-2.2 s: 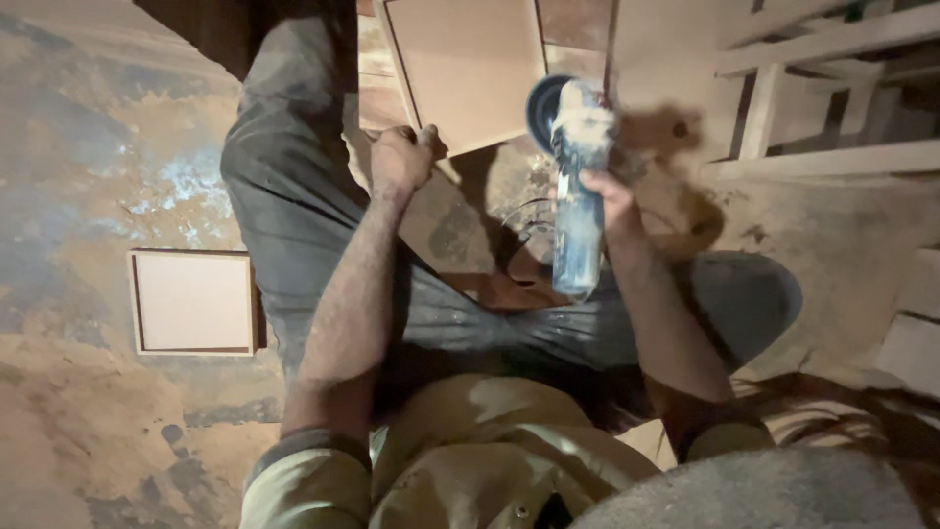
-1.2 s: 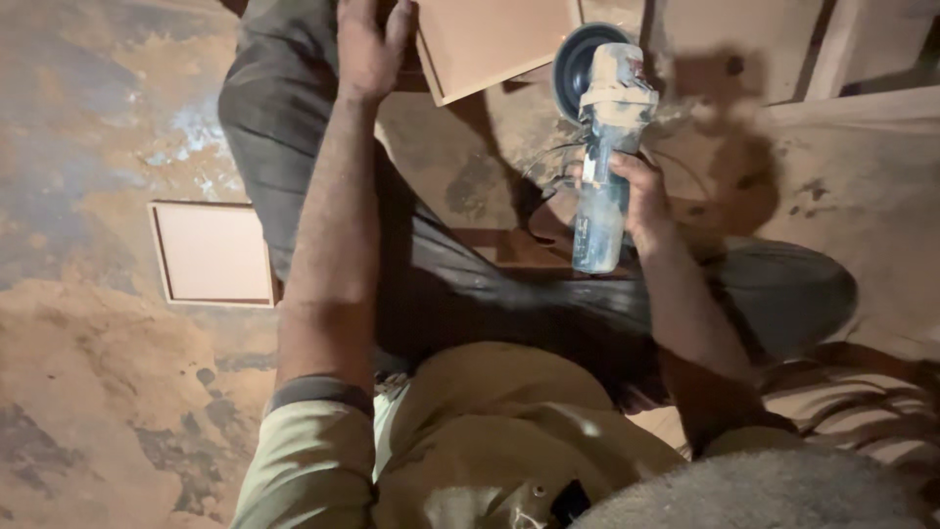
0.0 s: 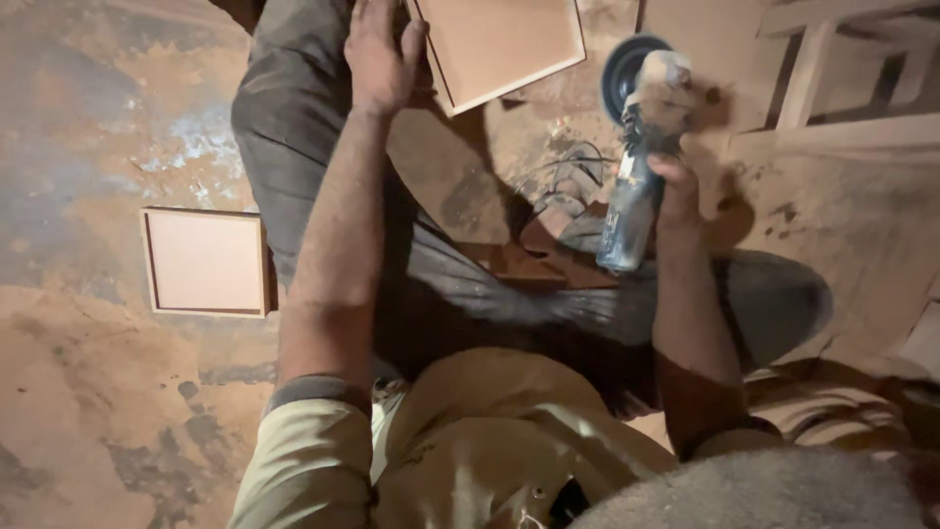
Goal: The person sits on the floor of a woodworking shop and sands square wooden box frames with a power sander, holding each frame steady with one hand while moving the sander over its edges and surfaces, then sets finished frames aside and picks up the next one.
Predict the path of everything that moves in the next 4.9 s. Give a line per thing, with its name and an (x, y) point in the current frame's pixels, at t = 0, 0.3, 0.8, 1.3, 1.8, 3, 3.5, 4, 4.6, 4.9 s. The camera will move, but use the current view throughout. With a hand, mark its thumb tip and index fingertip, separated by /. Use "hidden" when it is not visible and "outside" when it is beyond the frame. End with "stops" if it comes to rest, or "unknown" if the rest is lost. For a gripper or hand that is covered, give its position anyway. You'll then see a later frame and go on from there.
blue power sander: (643, 150) (659, 124) (720, 124) (699, 136) (697, 130) (729, 37) (662, 10) (569, 11) (806, 3) (786, 27)
square wooden box frame: (496, 32) outside outside outside outside outside outside outside outside outside
left hand: (418, 24)/outside (451, 110)/(475, 73) (415, 45)/(407, 14) (394, 32)/outside (387, 2)/outside outside outside outside (417, 27)/(401, 4) (426, 66)/(405, 78)
right hand: (655, 158)/(643, 133) (681, 133)/(663, 101) (754, 131)/(700, 100) (734, 129)/(684, 100) (730, 126)/(681, 96) outside outside outside outside outside

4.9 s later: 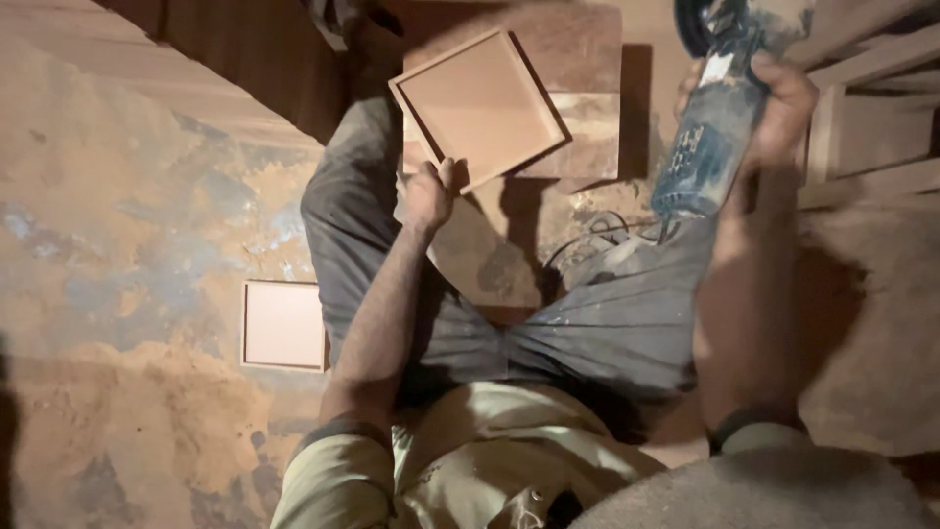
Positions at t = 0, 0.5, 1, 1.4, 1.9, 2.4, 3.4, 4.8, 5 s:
blue power sander: (721, 100) (707, 100) (682, 119) (641, 108) (630, 105) (599, 97) (507, 106) (643, 99) (667, 113)
square wooden box frame: (479, 110) (489, 101) (486, 72) (495, 68) (492, 70) (493, 71) (473, 98) (481, 75) (483, 86)
left hand: (448, 163)/(435, 174) (452, 175)/(458, 139) (430, 120)/(421, 80) (434, 116)/(412, 70) (436, 116)/(420, 76) (447, 114)/(429, 77) (448, 108)/(429, 70) (426, 116)/(418, 88) (435, 120)/(423, 93)
right hand: (759, 59)/(712, 51) (736, 72)/(687, 77) (697, 110)/(655, 101) (655, 86)/(619, 89) (646, 88)/(613, 91) (607, 93)/(573, 91) (505, 107)/(489, 93) (643, 77)/(625, 74) (678, 90)/(643, 87)

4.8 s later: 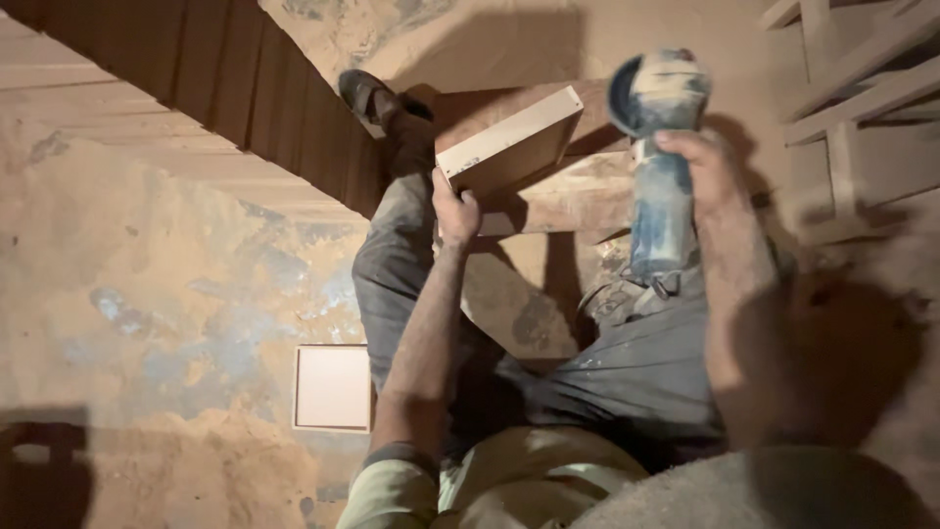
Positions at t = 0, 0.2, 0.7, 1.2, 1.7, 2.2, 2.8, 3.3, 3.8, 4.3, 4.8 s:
blue power sander: (662, 159) (687, 168) (628, 151) (554, 160) (552, 151) (762, 103) (748, 131) (729, 122) (738, 109) (749, 109) (755, 118)
square wooden box frame: (510, 150) (512, 158) (528, 173) (517, 173) (516, 168) (537, 164) (525, 149) (530, 149) (539, 141) (543, 139) (546, 185)
left hand: (462, 189)/(454, 166) (470, 191)/(459, 169) (489, 206)/(470, 179) (498, 203)/(477, 177) (501, 200)/(478, 175) (496, 224)/(485, 219) (467, 190)/(481, 193) (477, 197)/(478, 193) (508, 217)/(493, 195) (478, 214)/(473, 194) (494, 238)/(488, 217)
right hand: (660, 141)/(643, 139) (695, 148)/(661, 148) (635, 143)/(612, 148) (552, 155)/(547, 148) (552, 150)/(548, 143) (804, 61)/(762, 79) (784, 90)/(736, 95) (761, 80)/(712, 92) (765, 73)/(719, 82) (780, 74)/(731, 83) (782, 79)/(740, 90)

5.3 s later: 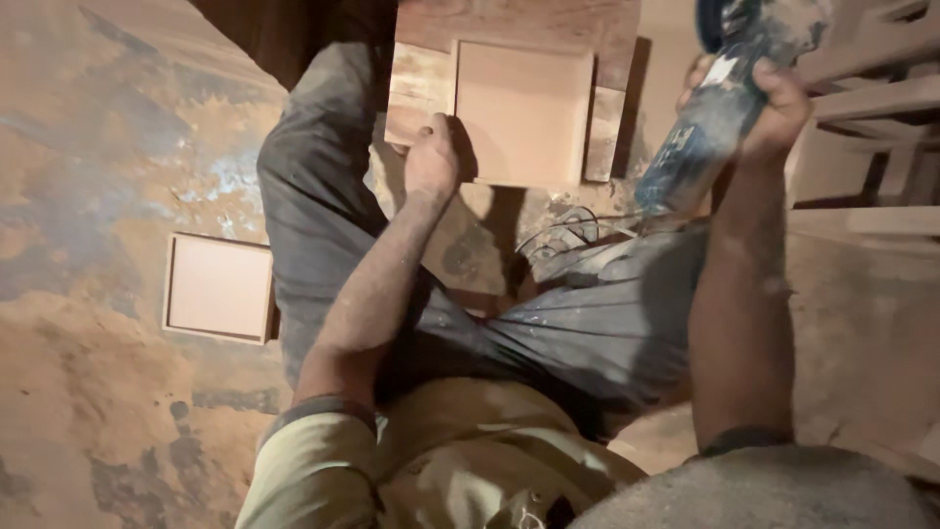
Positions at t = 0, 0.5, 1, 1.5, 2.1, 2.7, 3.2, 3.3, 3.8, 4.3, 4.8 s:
blue power sander: (727, 96) (608, 86) (532, 95) (501, 100) (590, 77) (512, 92) (548, 92) (574, 85) (603, 81) (608, 154) (624, 267)
square wooden box frame: (523, 113) (518, 110) (504, 112) (554, 74) (525, 106) (490, 117) (510, 110) (516, 110) (518, 110) (514, 110) (505, 109)
left hand: (454, 135)/(442, 125) (476, 162)/(464, 169) (485, 158)/(473, 167) (488, 157)/(476, 168) (483, 160)/(470, 170) (483, 159)/(471, 169) (483, 159)/(470, 168) (482, 159)/(470, 169) (479, 162)/(467, 173) (476, 161)/(464, 170) (466, 153)/(466, 173)
right hand: (762, 68)/(716, 52) (616, 83)/(586, 76) (533, 94)/(517, 82) (495, 105)/(490, 86) (593, 66)/(576, 64) (510, 98)/(503, 84) (542, 84)/(532, 76) (572, 75)/(558, 73) (609, 62)/(578, 70) (621, 144)/(598, 154) (632, 269)/(607, 249)

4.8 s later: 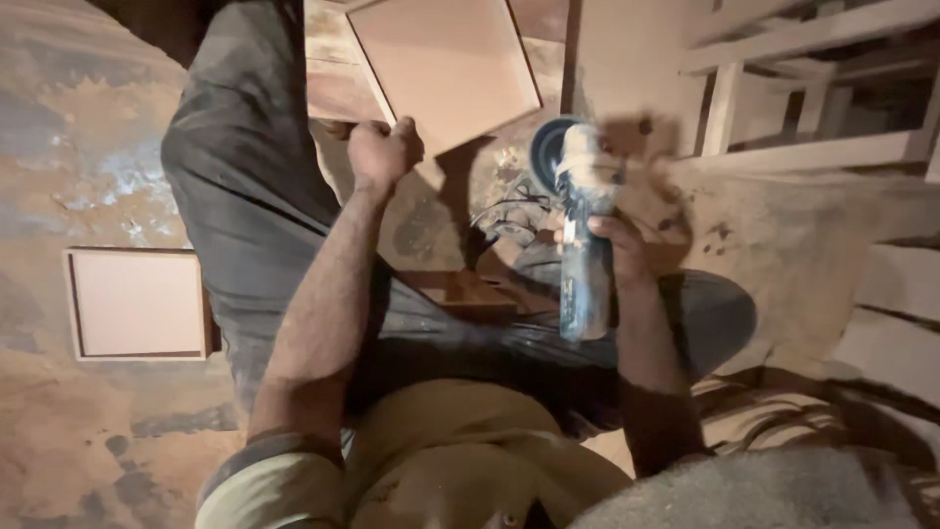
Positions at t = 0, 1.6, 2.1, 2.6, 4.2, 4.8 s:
blue power sander: (585, 223) (505, 202) (522, 189) (566, 181) (502, 200) (705, 139)
square wooden box frame: (444, 66) hidden hidden hidden (446, 88) (432, 37)
right hand: (593, 224)/(566, 207) (514, 232)/(494, 200) (533, 219)/(509, 187) (570, 199)/(550, 175) (511, 220)/(492, 189) (709, 168)/(698, 125)

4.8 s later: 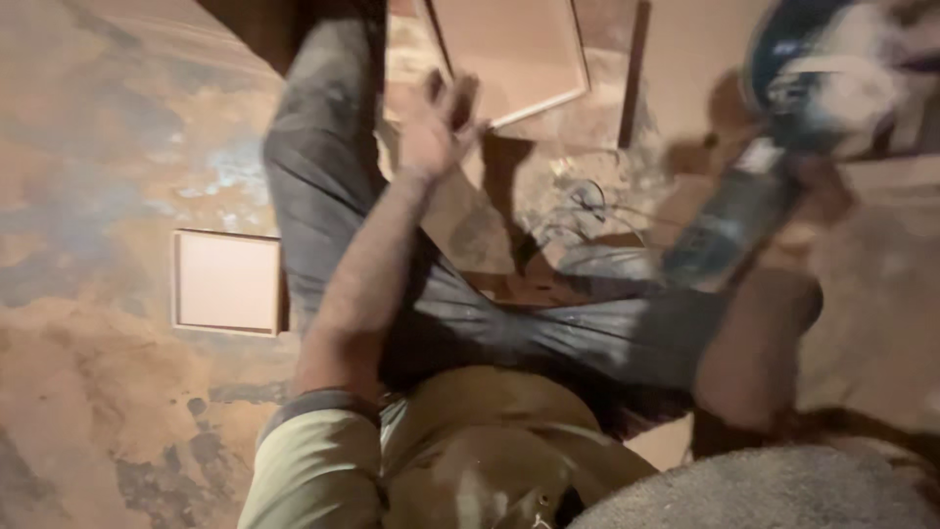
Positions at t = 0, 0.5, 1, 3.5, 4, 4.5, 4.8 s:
square wooden box frame: (502, 47) (515, 66) (515, 96) (227, 271) (230, 275) (215, 281) (214, 279)
left hand: (478, 124)/(460, 79) (491, 125)/(477, 132) (478, 115)/(458, 130) (261, 306)/(217, 336) (281, 320)/(272, 328) (285, 256)/(275, 235) (282, 243)/(282, 239)

